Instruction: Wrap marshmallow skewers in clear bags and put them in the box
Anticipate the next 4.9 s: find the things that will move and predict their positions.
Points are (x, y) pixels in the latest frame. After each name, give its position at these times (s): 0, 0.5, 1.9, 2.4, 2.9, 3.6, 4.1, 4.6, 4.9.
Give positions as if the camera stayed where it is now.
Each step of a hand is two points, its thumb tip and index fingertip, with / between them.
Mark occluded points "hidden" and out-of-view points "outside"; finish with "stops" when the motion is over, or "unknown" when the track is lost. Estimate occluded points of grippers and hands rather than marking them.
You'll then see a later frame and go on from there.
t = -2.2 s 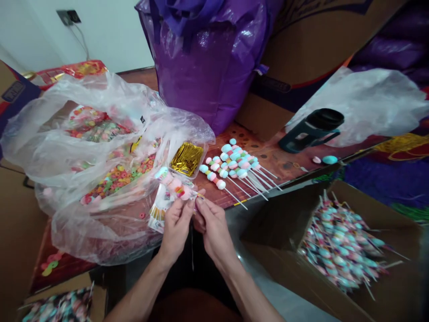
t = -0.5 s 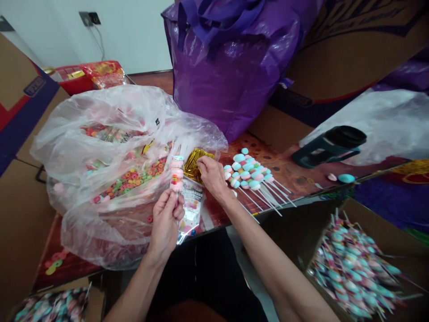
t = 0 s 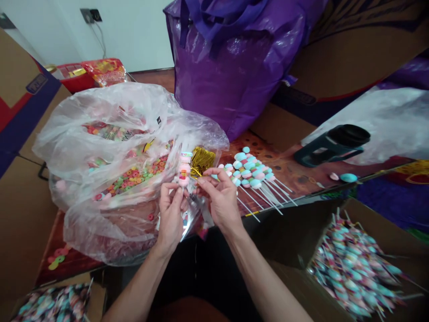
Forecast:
wrapped marshmallow skewer: (184, 170) (204, 171) (210, 179) (212, 181) (208, 190) (330, 242) hidden hidden hidden
clear printed candy bag: hidden hidden (251, 221) hidden hidden (242, 219) (234, 209) (192, 208) (203, 197)
gold twist tie: (196, 179) (202, 190) (202, 201) (210, 206) (217, 211) (317, 266) hidden hidden hidden
left hand: (186, 188)/(179, 190) (202, 193)/(196, 192) (205, 197)/(198, 199) (215, 205)/(205, 202) (209, 192)/(218, 202) (237, 228)/(239, 213) (237, 204)/(234, 208) (186, 193)/(183, 195) (173, 191)/(171, 185)
right hand: (199, 178)/(204, 173) (204, 192)/(204, 193) (206, 199)/(209, 205) (223, 210)/(208, 201) (223, 208)/(218, 215) (314, 268)/(302, 265) (256, 236)/(250, 229) (198, 205)/(200, 222) (202, 204)/(207, 215)

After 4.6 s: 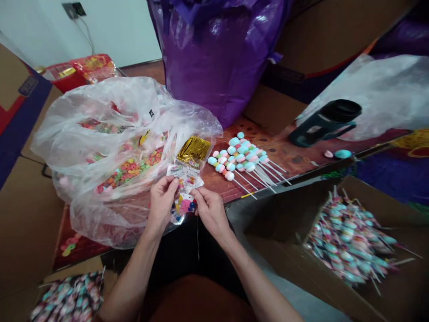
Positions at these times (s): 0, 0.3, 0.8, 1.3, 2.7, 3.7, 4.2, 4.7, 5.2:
marshmallow skewer: (221, 168) (221, 168) (221, 168) (221, 168) (221, 168) (229, 183) (218, 195) (212, 189) (208, 189)
clear printed candy bag: (187, 191) (198, 181) (200, 195) (215, 199) (211, 192) (190, 172) (192, 179) (190, 176) (194, 176)
left hand: (181, 179)/(178, 182) (170, 180)/(168, 174) (194, 185)/(195, 193) (205, 186)/(203, 194) (198, 176)/(194, 184) (178, 162)/(176, 169) (186, 166)/(185, 172) (186, 168)/(184, 172) (199, 173)/(197, 173)
right hand: (193, 189)/(196, 205) (197, 188)/(203, 198) (196, 195)/(205, 205) (214, 196)/(215, 201) (229, 187)/(224, 208) (254, 199)/(249, 201) (247, 203)/(242, 205) (238, 203)/(231, 205) (230, 204)/(225, 210)

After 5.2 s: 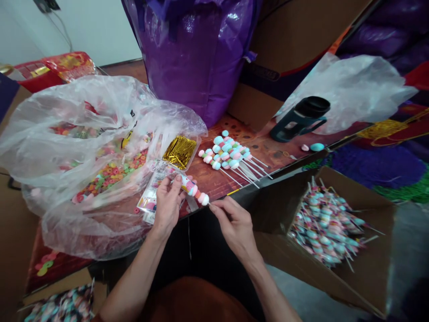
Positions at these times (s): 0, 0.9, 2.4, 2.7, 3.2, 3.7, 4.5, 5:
marshmallow skewer: (193, 190) (190, 185) (146, 175) (143, 166) (153, 163) (186, 170) (200, 177) (196, 174)
clear printed candy bag: (176, 179) (184, 180) (145, 172) (144, 164) (155, 162) (187, 168) (201, 175) (197, 172)
gold twist tie: hidden hidden hidden hidden (170, 168) (178, 187) (194, 197) (198, 200)
left hand: (182, 175)/(181, 175) (195, 184)/(195, 186) (162, 188)/(165, 182) (154, 182)/(155, 186) (159, 179)/(158, 185) (183, 190)/(180, 191) (195, 195)/(195, 197) (198, 192)/(193, 195)
right hand: (214, 204)/(210, 210) (199, 197)/(197, 204) (165, 192)/(171, 210) (181, 161)/(181, 164) (178, 166)/(176, 171) (186, 188)/(188, 196) (195, 197)/(201, 202) (203, 200)/(192, 195)

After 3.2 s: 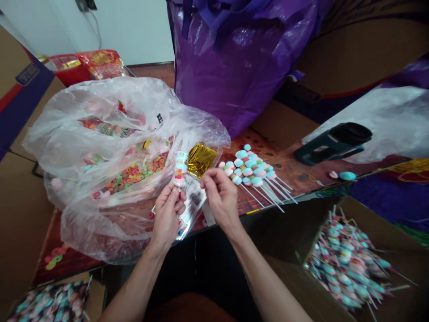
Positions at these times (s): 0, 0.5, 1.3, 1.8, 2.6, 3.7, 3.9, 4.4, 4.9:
marshmallow skewer: (180, 170) (213, 181) (227, 191) (224, 188) (264, 232) hidden hidden hidden hidden
clear printed candy bag: (180, 168) (214, 179) (228, 190) (225, 186) (266, 230) hidden hidden hidden hidden
clear printed candy bag: hidden hidden hidden hidden hidden (174, 199) (191, 203) (214, 205) (220, 207)
gold twist tie: (196, 177) (202, 199) (218, 212) (223, 217) (279, 245) hidden hidden hidden hidden
left hand: (184, 187)/(180, 193) (209, 203)/(204, 203) (222, 211)/(218, 211) (227, 209)/(217, 210) (259, 231)/(254, 237) (176, 192)/(174, 195) (193, 197)/(188, 198) (219, 207)/(209, 204) (216, 193)/(201, 198)
right hand: (205, 176)/(202, 182) (210, 201)/(211, 210) (219, 212)/(225, 218) (228, 217)/(217, 210) (279, 245)/(269, 246) (259, 232)/(255, 227) (211, 223)/(213, 213) (226, 213)/(226, 222) (233, 203)/(237, 225)

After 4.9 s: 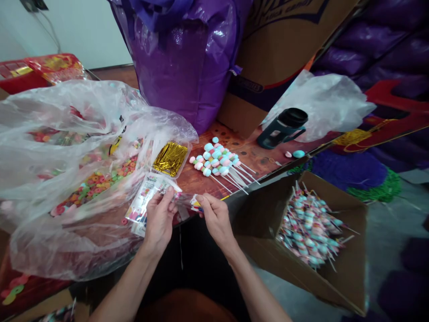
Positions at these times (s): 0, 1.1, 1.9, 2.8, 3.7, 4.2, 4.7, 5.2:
marshmallow skewer: (206, 171) (208, 188) (194, 207) (190, 201) (186, 204) (182, 199) (173, 193) (156, 190)
clear printed candy bag: (186, 200) (166, 183) (169, 192) (166, 189) (172, 195) (177, 195) (171, 194) (152, 189)
left hand: (178, 188)/(169, 195) (152, 174)/(150, 181) (156, 180)/(154, 179) (159, 180)/(160, 181) (163, 183)/(163, 185) (181, 190)/(182, 193) (180, 191)/(183, 193) (169, 203)/(175, 197)
right hand: (197, 195)/(204, 214) (231, 201)/(228, 205) (223, 213)/(220, 220) (215, 216)/(212, 223) (212, 219)/(209, 229) (204, 217)/(198, 223) (199, 213)/(198, 210) (175, 202)/(178, 200)

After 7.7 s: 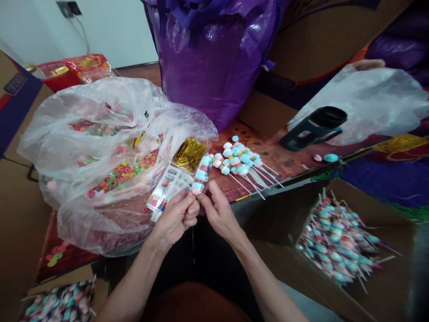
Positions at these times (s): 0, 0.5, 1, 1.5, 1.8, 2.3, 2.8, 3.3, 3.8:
marshmallow skewer: (201, 176) (210, 178) (226, 176) (235, 242) (245, 202) (344, 216) (406, 252) stops
clear printed candy bag: (202, 174) (211, 176) (227, 173) (234, 246) (244, 199) (346, 213) (406, 252) stops
clear printed candy bag: hidden hidden hidden hidden (171, 189) (171, 189) (170, 191) (211, 199) (221, 200)
gold twist tie: (198, 197) (204, 197) (212, 193) (236, 207) (244, 219) (322, 236) hidden hidden hidden
left hand: (200, 192)/(194, 197) (205, 194)/(201, 195) (215, 193)/(210, 194) (221, 193)/(234, 220) (251, 215)/(250, 226) (174, 191)/(176, 186) (168, 183)/(166, 186) (198, 191)/(202, 205) (205, 186)/(198, 199)
right hand: (198, 194)/(203, 200) (211, 196)/(207, 200) (218, 197)/(213, 201) (240, 207)/(238, 214) (254, 220)/(246, 226) (311, 232)/(309, 235) (262, 215)/(260, 210) (211, 196)/(210, 201) (228, 191)/(231, 210)

